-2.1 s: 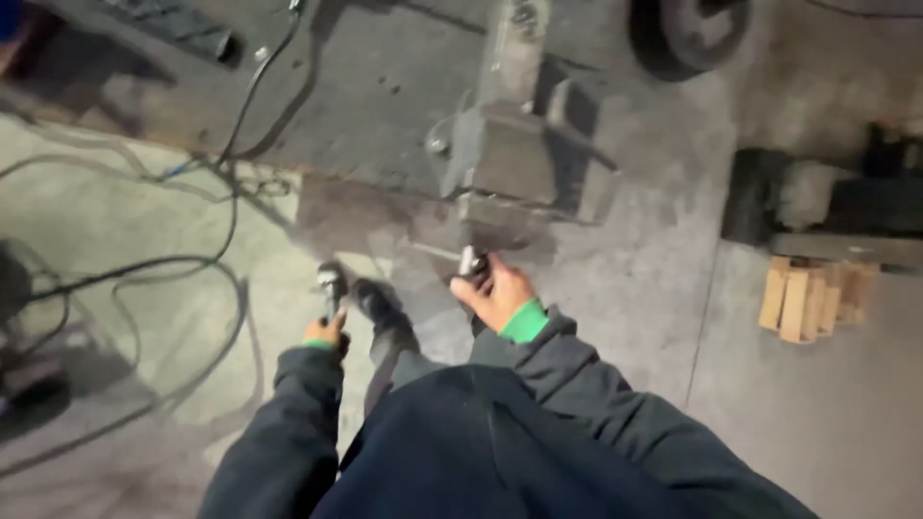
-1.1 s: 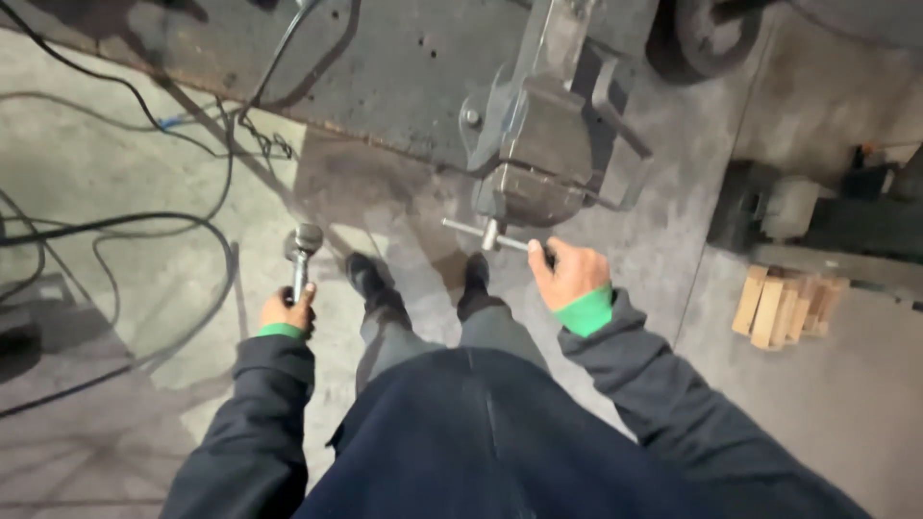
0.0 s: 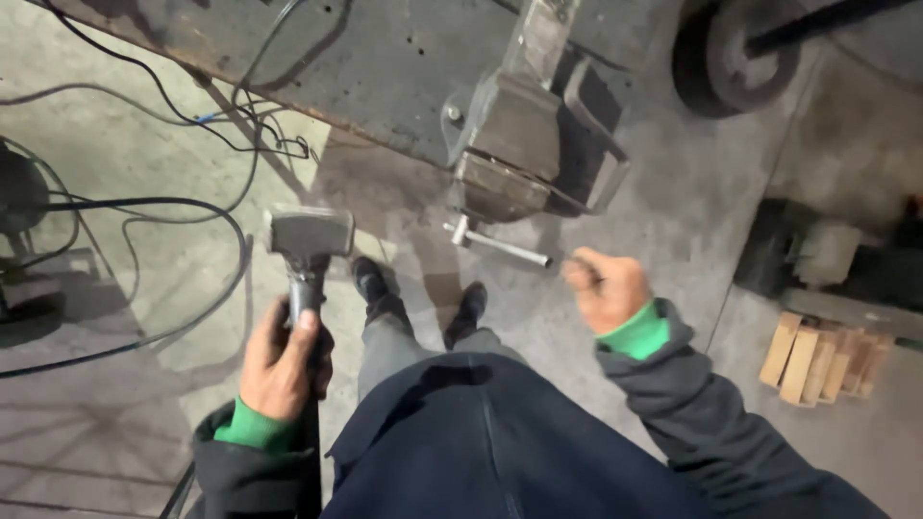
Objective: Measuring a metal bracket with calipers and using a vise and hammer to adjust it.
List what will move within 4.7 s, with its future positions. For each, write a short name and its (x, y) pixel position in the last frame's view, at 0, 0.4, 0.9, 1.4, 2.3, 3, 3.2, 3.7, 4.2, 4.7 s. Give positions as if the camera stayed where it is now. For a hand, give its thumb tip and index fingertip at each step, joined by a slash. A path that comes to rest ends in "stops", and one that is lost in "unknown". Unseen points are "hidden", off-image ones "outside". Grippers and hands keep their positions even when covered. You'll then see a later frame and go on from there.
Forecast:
steel club hammer: (304, 317) (503, 308) (542, 327) (545, 320) (597, 404) (523, 304) (530, 328) (527, 314) (758, 449) (681, 375)
left hand: (310, 315)/(318, 309) (493, 327)/(472, 314) (531, 344)/(506, 332) (535, 347)/(512, 333) (594, 339)/(585, 321) (513, 302)/(500, 293) (508, 353)/(498, 342) (521, 336)/(521, 315) (703, 417)/(701, 408) (649, 388)/(636, 379)
right hand: (570, 265)/(579, 264) (777, 298)/(748, 326) (750, 298)/(731, 321) (737, 303)/(723, 324) (687, 340)/(676, 361) (671, 354)/(661, 374) (657, 367)/(647, 383) (655, 366)/(652, 383) (670, 363)/(669, 371) (710, 421)/(711, 432)

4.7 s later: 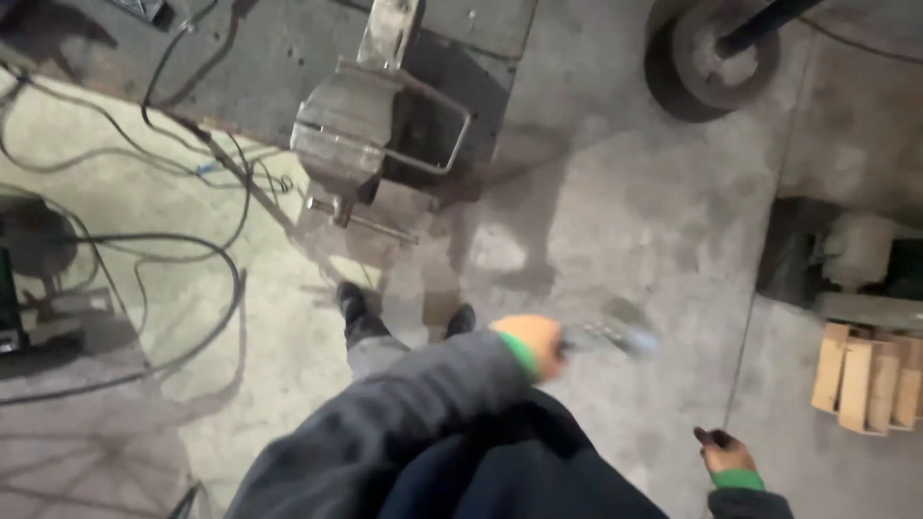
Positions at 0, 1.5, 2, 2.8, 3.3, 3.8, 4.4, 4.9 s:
steel club hammer: (577, 340) (519, 375) (381, 334) (309, 316) (223, 66) outside stops
bent metal bracket: (440, 130) (440, 130) (440, 130) (440, 130) (440, 130) (440, 130) (460, 117) (508, 101)
steel vise handle rod: (365, 222) (365, 222) (365, 222) (365, 222) (365, 240) (365, 245) (352, 224) (334, 196)
left hand: (558, 364)/(548, 357) (514, 383)/(516, 372) (395, 345)/(376, 339) (327, 329)/(309, 334) (240, 88)/(214, 107) (354, 27)/(324, 25) (425, 148)/(422, 142) (447, 186)/(466, 161)
right hand: (696, 429)/(700, 443) (727, 387)/(734, 404) (731, 429)/(744, 443) (545, 281)/(551, 286) (362, 224)/(380, 189) (399, 232)/(407, 206) (395, 215)/(393, 205) (382, 154)/(369, 92)

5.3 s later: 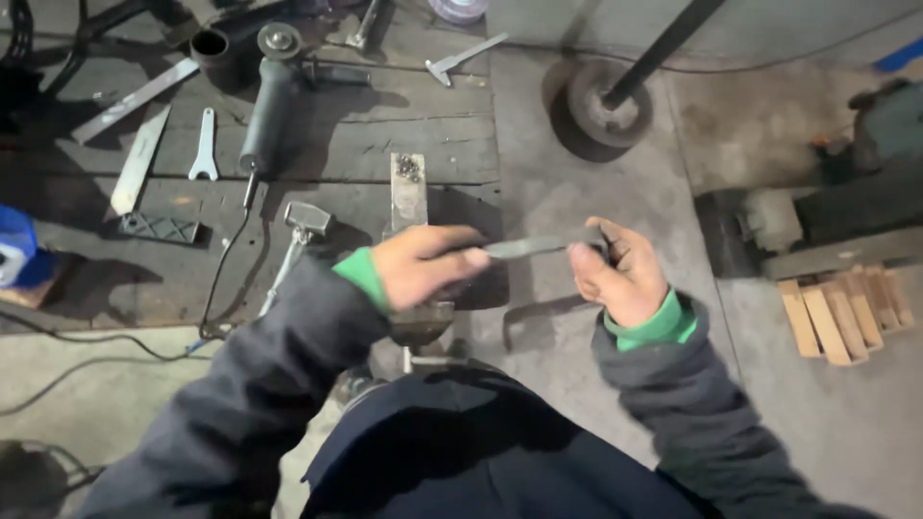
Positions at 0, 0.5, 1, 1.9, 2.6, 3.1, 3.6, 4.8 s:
bent metal bracket: (531, 248) (488, 282) (433, 269) (453, 312) (449, 294) (458, 301) (457, 308) (486, 315)
left hand: (488, 272)/(495, 278) (369, 278)/(373, 246) (309, 257)/(313, 226) (351, 269)/(349, 253) (276, 262)/(290, 281) (318, 303)/(319, 292) (419, 238)/(411, 194) (467, 314)/(517, 250)
right hand: (581, 247)/(580, 248) (522, 275)/(509, 299) (474, 263)/(473, 290) (483, 280)/(457, 261) (473, 264)/(476, 292) (486, 252)/(489, 278) (509, 282)/(496, 309) (512, 280)/(480, 291)

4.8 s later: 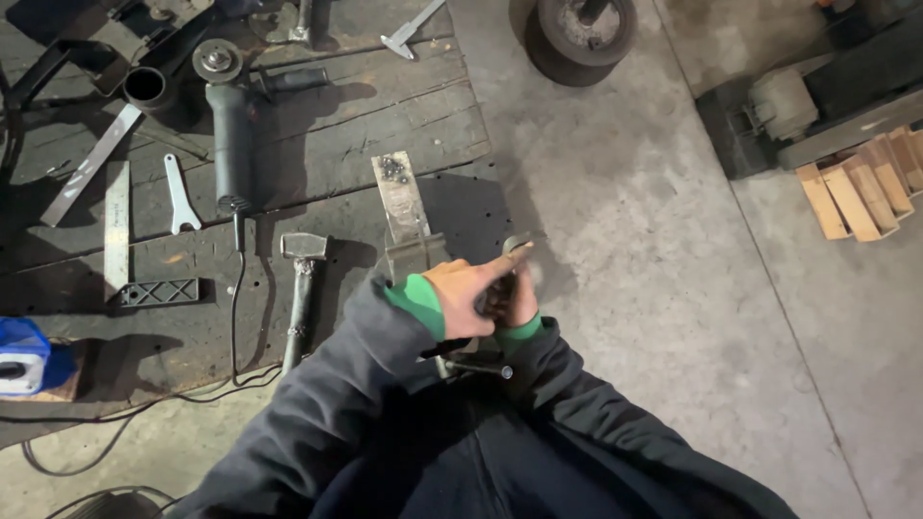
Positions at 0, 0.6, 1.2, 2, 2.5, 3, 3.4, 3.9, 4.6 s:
bent metal bracket: (505, 296) (470, 302) (467, 304) (491, 318) (454, 313) (529, 199) (468, 207) (454, 228) (446, 220)
silver vernier caliper: (411, 30) (411, 30) (411, 30) (411, 30) (411, 30) (411, 30) (417, 14) outside (480, 206)
left hand: (488, 325)/(526, 244) (418, 247)/(429, 210) (414, 314)/(433, 261) (277, 337)/(272, 327) (343, 303)/(326, 264) (478, 246)/(476, 222) (456, 296)/(448, 260) (460, 295)/(445, 282) (436, 290)/(424, 274)
right hand: (525, 258)/(494, 277) (511, 250)/(497, 288) (503, 246)/(496, 289) (507, 233)/(515, 275) (457, 227)/(484, 261) (494, 151)/(499, 192) (412, 35)/(386, 0) outside (488, 207)/(480, 193)

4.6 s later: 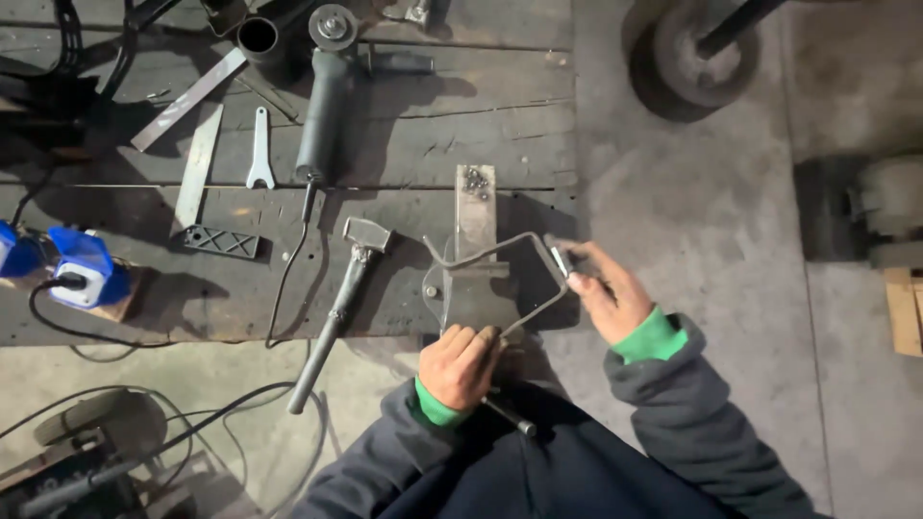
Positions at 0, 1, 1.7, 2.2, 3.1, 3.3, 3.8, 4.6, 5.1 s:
bent metal bracket: (531, 277) (511, 349) (511, 375) (494, 293) (490, 289) (490, 289) (492, 289) (493, 289) (507, 285)
silver vernier caliper: (564, 262) (515, 305) (469, 327) (457, 334) (456, 332) (457, 332) (457, 332) (458, 333) (541, 353)
left hand: (499, 345)/(493, 328) (416, 363)/(414, 325) (419, 353)/(420, 340) (398, 342)/(406, 344) (400, 342)/(404, 353) (400, 342)/(405, 352) (402, 342)/(405, 354) (404, 341)/(407, 353) (480, 350)/(478, 340)
right hand: (577, 273)/(571, 254) (507, 322)/(507, 290) (463, 347)/(464, 309) (474, 349)/(468, 316) (471, 340)/(460, 308) (470, 341)/(459, 309) (472, 340)/(460, 308) (471, 343)/(461, 310) (565, 364)/(561, 325)

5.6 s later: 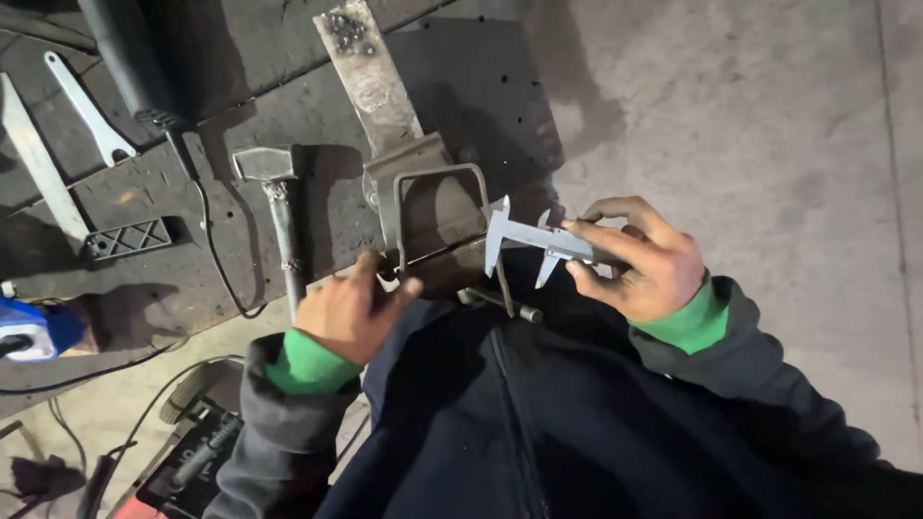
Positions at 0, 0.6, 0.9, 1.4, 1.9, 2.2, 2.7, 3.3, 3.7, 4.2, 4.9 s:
bent metal bracket: (440, 187) (371, 238) (379, 251) (380, 259) (376, 263) (409, 307) stops
silver vernier caliper: (555, 242) (545, 192) (528, 198) (526, 189) stops
left hand: (410, 282)/(374, 267) (447, 324)/(429, 321) (464, 331)/(448, 320) (463, 323)/(463, 342) (440, 322)/(427, 325) (411, 226)/(407, 196) (427, 216)/(424, 129) (451, 218)/(439, 141) (451, 220)/(448, 158) (441, 225)/(448, 162) (429, 227)/(445, 158)
right hand: (574, 263)/(571, 222) (569, 220)/(570, 176) (545, 220)/(543, 182) (545, 210)/(538, 167) (542, 208)/(530, 167) (545, 208)/(529, 166) (542, 208)/(522, 167) (542, 207)/(522, 166) (540, 205)/(522, 166) (549, 205)/(532, 164) (545, 202)/(532, 165)

